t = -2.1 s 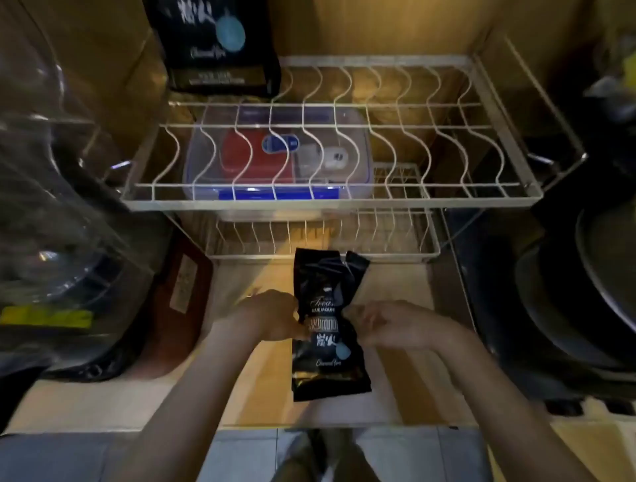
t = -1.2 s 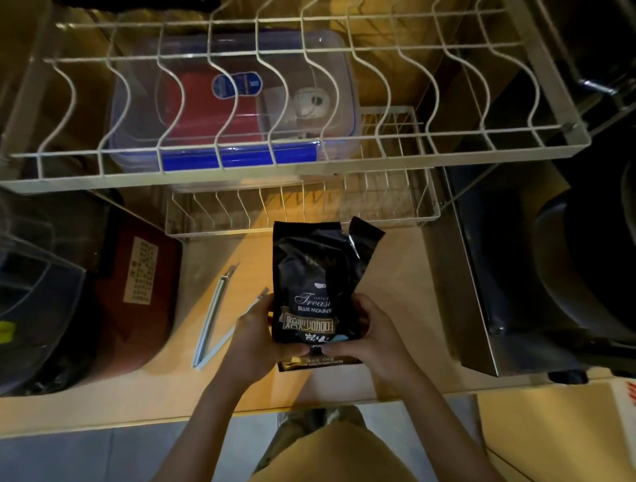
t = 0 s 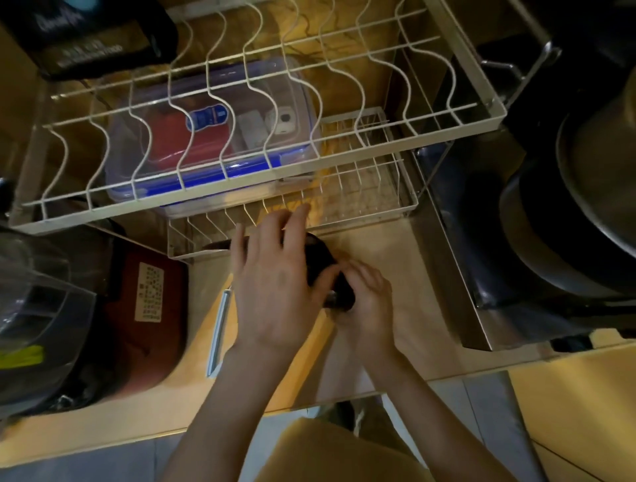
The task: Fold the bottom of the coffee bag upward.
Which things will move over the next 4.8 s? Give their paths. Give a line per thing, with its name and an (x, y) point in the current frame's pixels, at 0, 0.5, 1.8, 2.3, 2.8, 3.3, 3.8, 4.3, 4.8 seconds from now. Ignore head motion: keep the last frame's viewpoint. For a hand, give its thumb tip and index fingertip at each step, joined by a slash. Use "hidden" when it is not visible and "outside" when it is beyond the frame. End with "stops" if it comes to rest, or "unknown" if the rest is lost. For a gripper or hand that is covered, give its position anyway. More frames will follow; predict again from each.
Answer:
black coffee bag: (320, 273) (322, 285) (314, 286) (320, 286) (321, 289) (319, 284) (313, 282) (316, 280) (309, 278)
left hand: (333, 268)/(303, 210) (313, 262)/(315, 256) (311, 256)/(315, 241) (320, 252)/(323, 237) (329, 259)/(330, 247) (335, 251)/(332, 242) (319, 244)/(321, 228) (325, 248)/(330, 242) (331, 231)/(337, 227)
right hand: (323, 308)/(330, 265) (356, 293)/(339, 262) (362, 291)/(360, 274) (355, 306)/(354, 305) (355, 305)/(348, 294) (346, 295)/(346, 300) (356, 297)/(347, 296) (350, 304)/(344, 302) (315, 289)/(315, 233)

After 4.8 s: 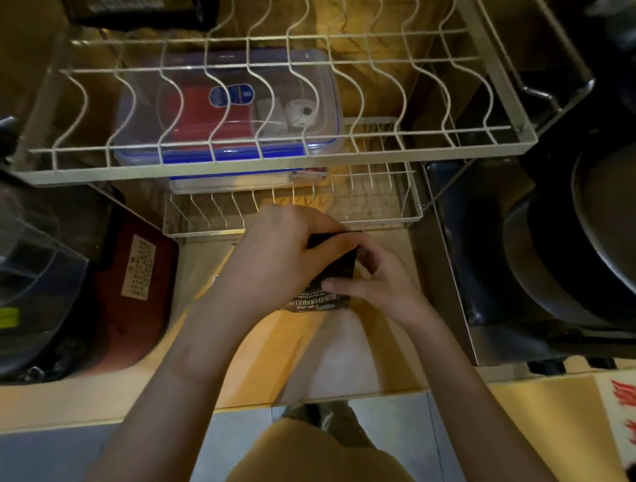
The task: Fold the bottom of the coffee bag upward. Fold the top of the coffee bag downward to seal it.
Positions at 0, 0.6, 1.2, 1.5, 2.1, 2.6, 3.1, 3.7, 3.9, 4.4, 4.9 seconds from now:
black coffee bag: (323, 274) (312, 275) (312, 271) (336, 285) (336, 297) (327, 299) (332, 305) (332, 312) (329, 317) (342, 305) (341, 302)
left hand: (361, 230)/(363, 227) (287, 303)/(281, 290) (307, 289)/(302, 278) (310, 288)/(309, 283) (295, 303)/(292, 295) (328, 349)/(311, 269) (336, 336)/(317, 276) (339, 343)/(316, 289) (338, 343)/(316, 293) (347, 336)/(319, 281) (352, 325)/(312, 263)
right hand: (323, 287)/(330, 231) (338, 270)/(330, 255) (304, 242)/(283, 222) (308, 276)/(316, 276) (317, 285)/(313, 285) (320, 290)/(324, 299) (320, 294)/(309, 284) (310, 277)/(317, 284) (332, 297)/(326, 297) (330, 278)/(336, 265) (331, 266)/(334, 266)

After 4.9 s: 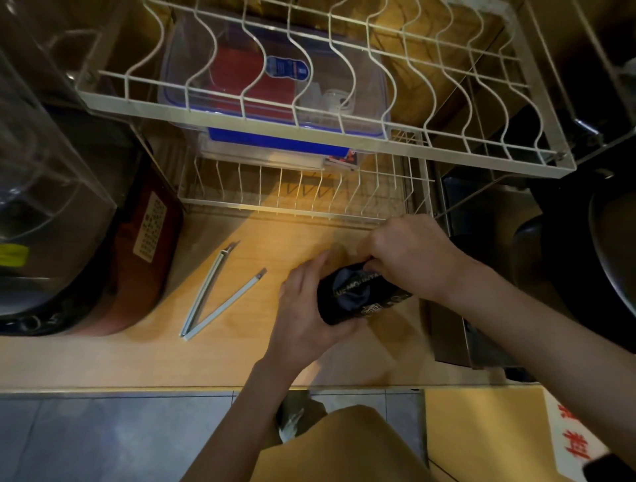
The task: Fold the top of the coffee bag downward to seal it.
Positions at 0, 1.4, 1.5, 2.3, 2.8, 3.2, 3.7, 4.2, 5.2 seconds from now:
black coffee bag: (363, 290) (380, 291) (380, 291) (354, 275) (337, 272) (340, 272) (332, 260) (332, 269) (330, 287)
left hand: (368, 314)/(336, 249) (366, 293)/(358, 280) (360, 296)/(355, 280) (336, 257)/(341, 267) (319, 256)/(327, 255) (332, 258)/(334, 253) (308, 217)/(291, 177) (319, 243)/(325, 231) (314, 257)/(316, 253)
right hand: (360, 253)/(360, 254) (399, 268)/(388, 266) (391, 273)/(380, 268) (387, 276)/(380, 254) (367, 294)/(373, 248) (368, 273)/(360, 259) (367, 244)/(369, 211) (368, 249)/(364, 233) (362, 266)/(363, 253)

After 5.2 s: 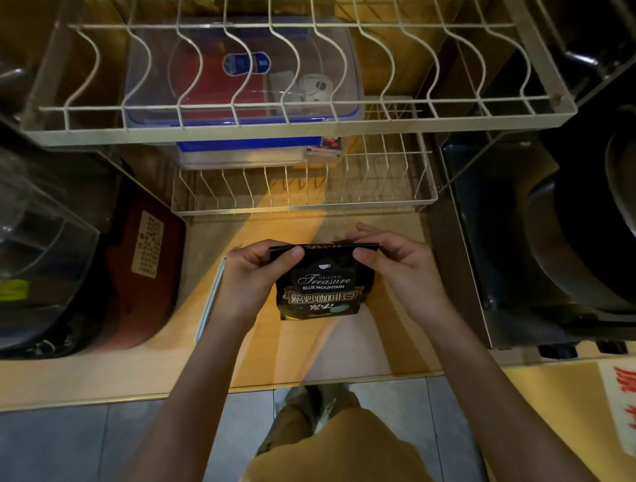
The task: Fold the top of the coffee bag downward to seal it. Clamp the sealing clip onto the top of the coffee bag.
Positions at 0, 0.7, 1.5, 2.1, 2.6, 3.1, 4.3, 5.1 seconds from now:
black coffee bag: (322, 281) (320, 276) (321, 277) (321, 281) (321, 284) (320, 287) (332, 289) (338, 292)
light blue sealing clip: (211, 298) (222, 296) (242, 256) (267, 240) (310, 250) (311, 252) (344, 251) (352, 256)
left hand: (300, 253)/(304, 248) (230, 290)/(216, 280) (215, 285)/(217, 273) (238, 252)/(245, 234) (282, 262)/(275, 223) (292, 260)/(297, 228) (358, 254)/(362, 237) (359, 258)/(353, 250)
right hand: (354, 256)/(353, 242) (354, 241)/(349, 232) (354, 240)/(349, 231) (355, 247)/(350, 239) (352, 250)/(349, 239) (350, 236)/(345, 232) (367, 262)/(366, 237) (370, 258)/(367, 247)

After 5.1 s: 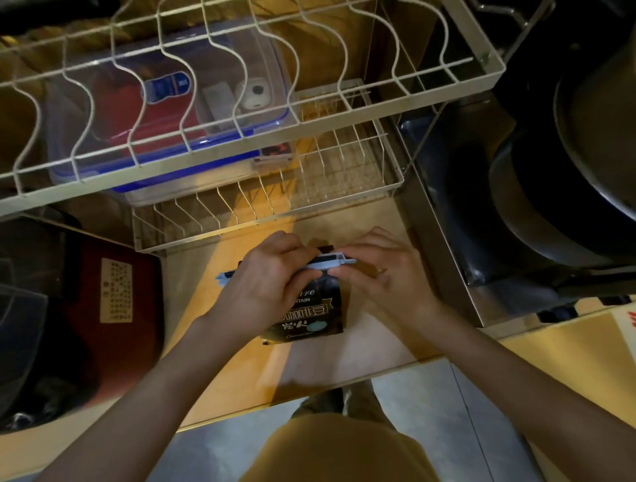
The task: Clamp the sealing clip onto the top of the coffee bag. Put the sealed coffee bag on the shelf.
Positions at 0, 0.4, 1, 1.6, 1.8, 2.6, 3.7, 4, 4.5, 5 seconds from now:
black coffee bag: (307, 303) (308, 305) (306, 307) (304, 310) (305, 309) (299, 305) hidden hidden outside outside
light blue sealing clip: (310, 264) (314, 263) (311, 272) (309, 275) (310, 271) (292, 273) hidden hidden outside outside
left hand: (320, 264)/(317, 255) (323, 267)/(320, 254) (327, 274)/(323, 260) (319, 276)/(318, 262) (323, 273)/(321, 258) (279, 323)/(234, 237) unknown
right hand: (333, 262)/(331, 248) (332, 265)/(344, 259) (331, 279)/(346, 277) (333, 271)/(343, 275) (337, 269)/(346, 272) (329, 342)/(317, 291) unknown

